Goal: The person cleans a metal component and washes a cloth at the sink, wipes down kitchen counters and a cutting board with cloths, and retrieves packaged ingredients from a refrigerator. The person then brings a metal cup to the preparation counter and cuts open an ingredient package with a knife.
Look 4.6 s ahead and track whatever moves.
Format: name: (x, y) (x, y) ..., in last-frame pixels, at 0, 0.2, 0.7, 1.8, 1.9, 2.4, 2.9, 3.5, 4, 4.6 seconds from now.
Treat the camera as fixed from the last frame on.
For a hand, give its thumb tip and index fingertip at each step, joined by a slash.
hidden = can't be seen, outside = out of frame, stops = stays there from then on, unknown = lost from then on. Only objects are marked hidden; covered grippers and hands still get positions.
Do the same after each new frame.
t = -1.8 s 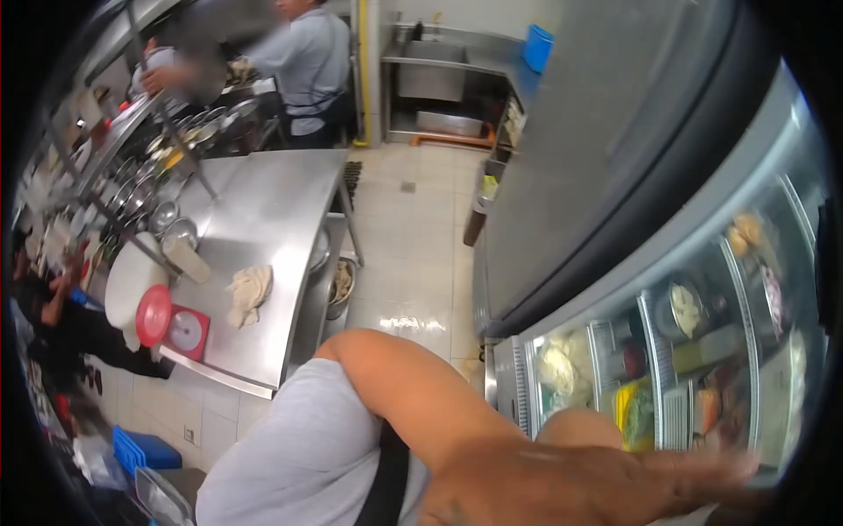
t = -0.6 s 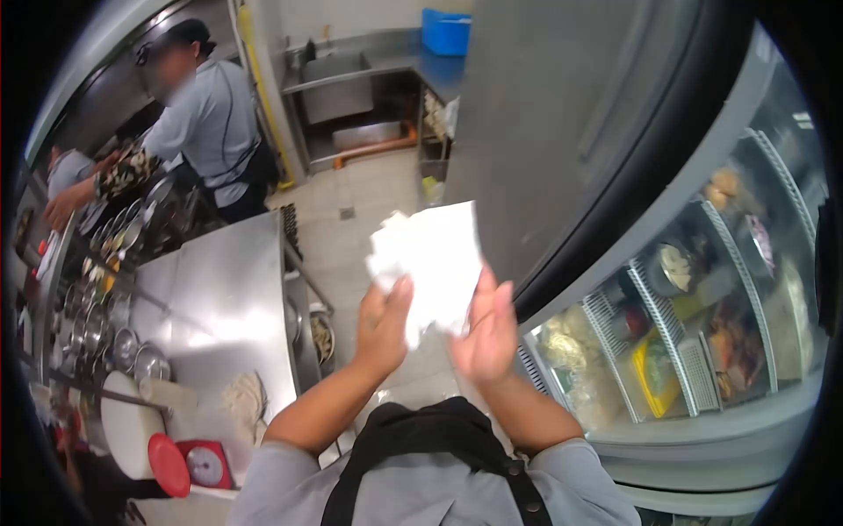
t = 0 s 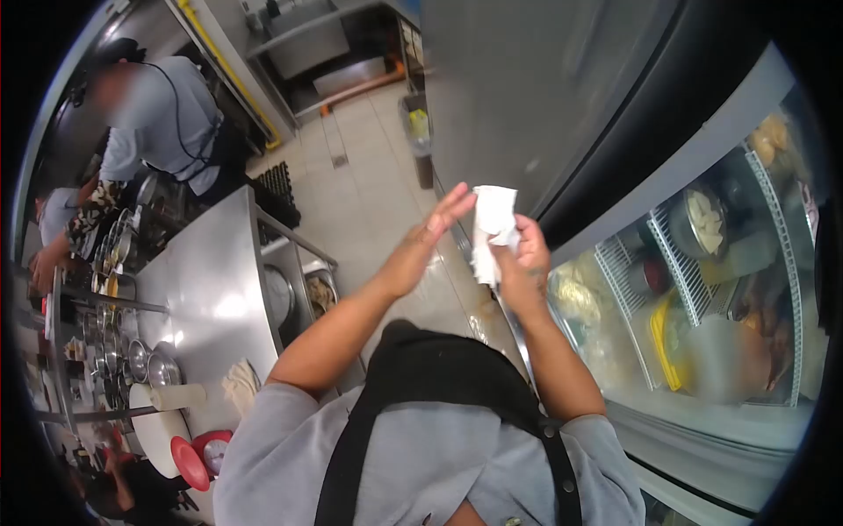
white paper towel: (494, 231) (497, 277) (436, 286) hidden hidden hidden hidden hidden hidden hidden
glass refrigerator door: (698, 270) (698, 270) (698, 270) (763, 280) (760, 278) (749, 303) (745, 295) (744, 292) (746, 287) (791, 279)
left hand: (427, 213)/(462, 189) (443, 319)/(445, 301) (456, 267)/(458, 263) (647, 225)/(650, 179) (654, 226)/(652, 179) (664, 228)/(660, 190) (657, 220)/(652, 186) (655, 219)/(649, 183) (655, 219)/(651, 183) (645, 217)/(642, 188)
right hand: (491, 236)/(501, 214) (513, 290)/(514, 272) (442, 291)/(442, 289) (469, 346)/(462, 345) (472, 367)/(465, 365) (452, 355)/(457, 356) (432, 361)/(435, 354) (436, 361)/(437, 355) (441, 348)/(442, 347) (458, 314)/(462, 330)

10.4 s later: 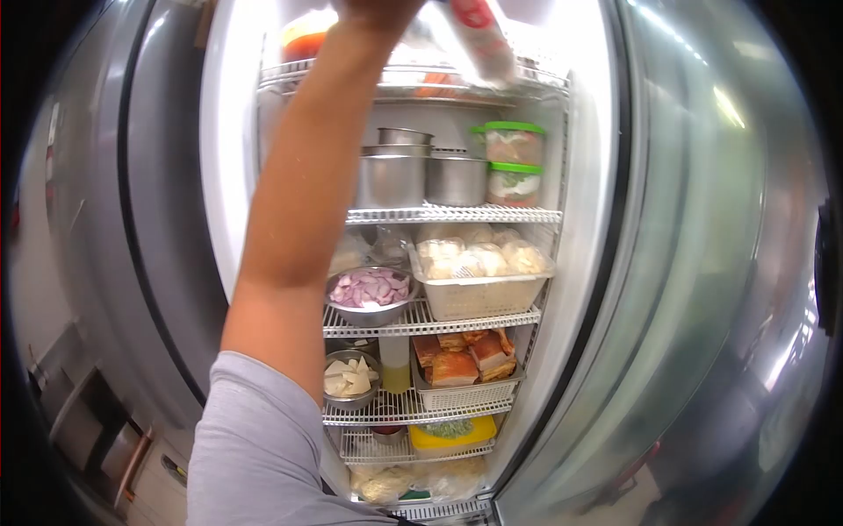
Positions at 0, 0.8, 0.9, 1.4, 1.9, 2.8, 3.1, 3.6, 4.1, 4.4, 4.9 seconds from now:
glass refrigerator door: hidden hidden (704, 410) (402, 415) (364, 379) (635, 498) hidden hidden hidden hidden hidden
clear plastic bag: hidden hidden outside (125, 485) (164, 500) hidden hidden hidden hidden hidden hidden
white tube package with red and blue logo: hidden hidden outside (127, 480) (167, 498) outside hidden hidden hidden hidden hidden
white tube package with blue print: hidden hidden hidden (138, 499) (189, 516) hidden hidden hidden hidden hidden hidden

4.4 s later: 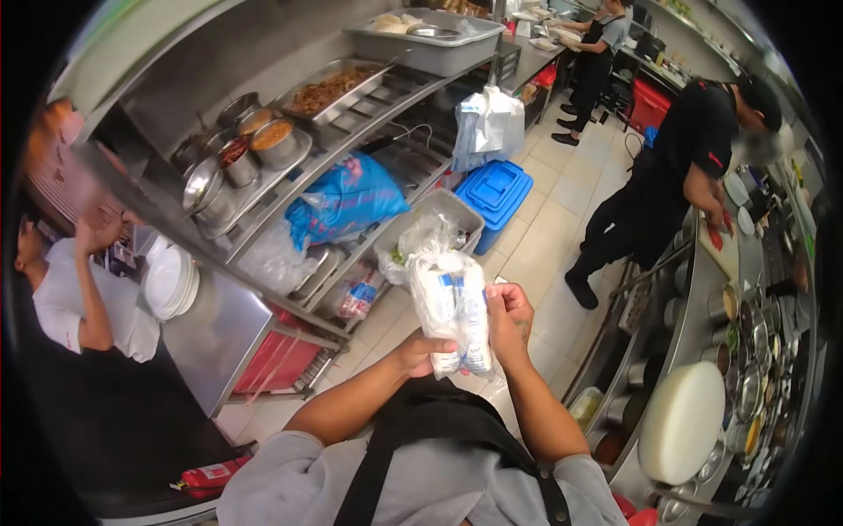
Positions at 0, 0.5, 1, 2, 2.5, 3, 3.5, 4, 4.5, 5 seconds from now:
clear plastic bag: (445, 300) (545, 163) (582, 126) (630, 83) (646, 90) (647, 80) (672, 82) (682, 82) stops
white tube package with red and blue logo: (436, 310) (532, 174) (574, 137) (625, 87) (645, 94) (647, 85) (671, 85) (681, 85) (686, 87) (688, 80)
white tube package with blue print: (473, 317) (553, 182) (586, 143) hidden hidden hidden (667, 84) (677, 84) (681, 86) (684, 79)
left hand: (451, 343)/(474, 316) (539, 182)/(546, 175) (584, 126)/(587, 126) (624, 87)/(627, 90) (642, 89)/(642, 97) (646, 78)/(645, 81) (673, 79)/(670, 80) (681, 80)/(683, 81) stops
right hand: (493, 286)/(492, 288) (569, 148)/(566, 153) (594, 123)/(593, 122) (633, 80)/(638, 84) (651, 81)/(654, 85) (650, 76)/(653, 79) (675, 83)/(678, 86) (687, 85)/(689, 88) (688, 85)/(692, 89) (691, 78)/(694, 81)

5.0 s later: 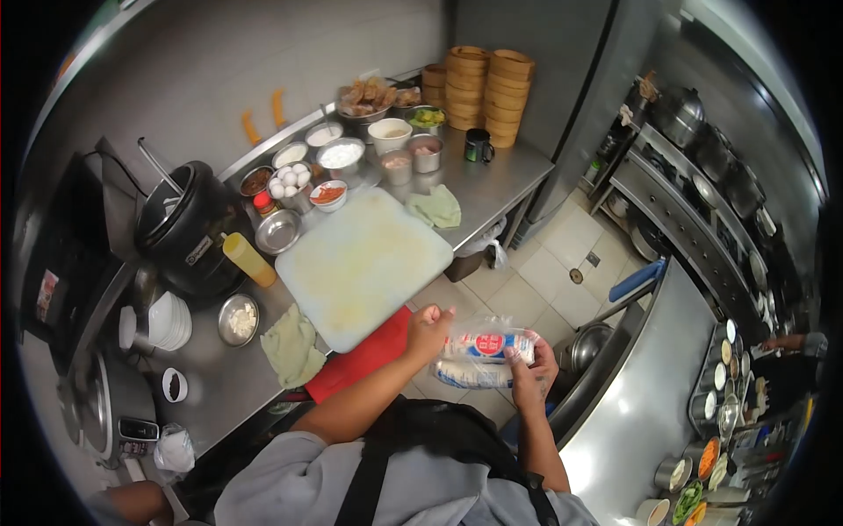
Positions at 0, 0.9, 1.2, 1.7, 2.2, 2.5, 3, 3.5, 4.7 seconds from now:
clear plastic bag: (477, 352) (413, 213) (421, 232) (535, 207) (506, 237) hidden hidden hidden hidden
white tube package with red and blue logo: (490, 346) (474, 187) (464, 176) stops
white tube package with blue print: (477, 375) (470, 201) (461, 196) (471, 198) stops
left hand: (452, 306)/(437, 324) (386, 190)/(382, 200) (405, 233)/(400, 233) (527, 203)/(524, 195) (512, 234)/(497, 240) (530, 232)/(518, 234) (618, 206)/(615, 205) (637, 172)/(632, 170) (622, 27)/(619, 24)
right hand: (508, 346)/(521, 331) (493, 174)/(496, 174) (484, 174)/(491, 169) (537, 212)/(537, 205) (628, 273)/(631, 277) (658, 256)/(661, 256) (662, 222)/(664, 224) (669, 217)/(673, 226) (635, 152)/(636, 152)

